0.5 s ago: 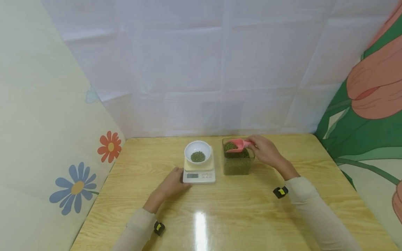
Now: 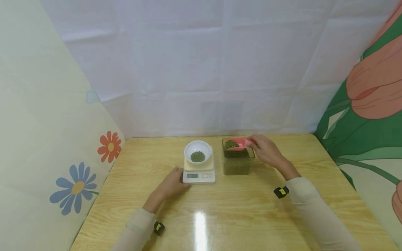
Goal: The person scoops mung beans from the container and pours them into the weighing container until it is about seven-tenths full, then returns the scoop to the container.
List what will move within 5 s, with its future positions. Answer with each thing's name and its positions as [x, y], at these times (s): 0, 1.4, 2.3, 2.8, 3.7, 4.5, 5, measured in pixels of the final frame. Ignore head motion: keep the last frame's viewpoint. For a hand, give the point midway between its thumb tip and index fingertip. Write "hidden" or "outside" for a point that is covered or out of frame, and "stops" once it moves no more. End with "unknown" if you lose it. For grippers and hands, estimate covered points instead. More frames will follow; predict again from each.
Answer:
pink plastic scoop: [237, 144] [236, 141] [230, 136] [224, 138] [214, 140] [210, 142] [211, 143]
right hand: [250, 143] [248, 140] [241, 137] [235, 137] [224, 139] [221, 141] [222, 142]

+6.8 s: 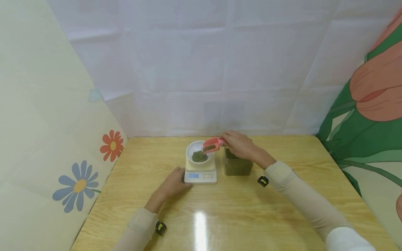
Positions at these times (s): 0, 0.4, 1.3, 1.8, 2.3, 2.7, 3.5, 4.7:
pink plastic scoop: [213, 144] [215, 145] [215, 145] [217, 145] [222, 146] [226, 146] [237, 143] [247, 143]
right hand: [222, 144] [223, 144] [223, 145] [226, 144] [231, 145] [237, 145] [249, 143] [257, 143]

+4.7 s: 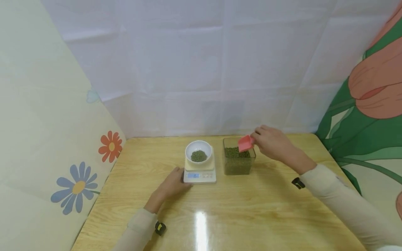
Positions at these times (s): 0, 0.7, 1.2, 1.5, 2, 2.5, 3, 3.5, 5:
pink plastic scoop: [246, 143] [244, 144] [245, 145] [244, 147] [243, 148] [242, 148] stops
right hand: [256, 142] [255, 142] [255, 144] [254, 147] [251, 148] [251, 148] [252, 148] [251, 147] [246, 146]

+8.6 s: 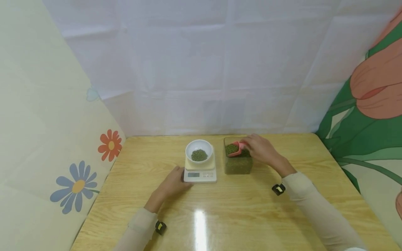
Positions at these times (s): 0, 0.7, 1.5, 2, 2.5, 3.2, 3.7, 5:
pink plastic scoop: [236, 149] [236, 147] [236, 146] [238, 145] [239, 143] [239, 142] [238, 140] [229, 139]
right hand: [245, 145] [246, 145] [249, 144] [250, 143] [252, 142] [252, 141] [251, 139] [241, 139]

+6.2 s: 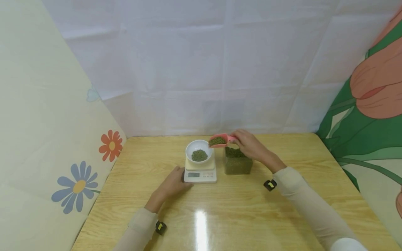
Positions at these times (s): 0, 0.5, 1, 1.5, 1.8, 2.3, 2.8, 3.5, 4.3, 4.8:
pink plastic scoop: [220, 141] [218, 141] [216, 142] [215, 143] stops
right hand: [232, 141] [229, 141] [227, 142] [226, 143] [226, 142] [225, 143] [225, 143] [224, 143] [221, 142] [221, 141]

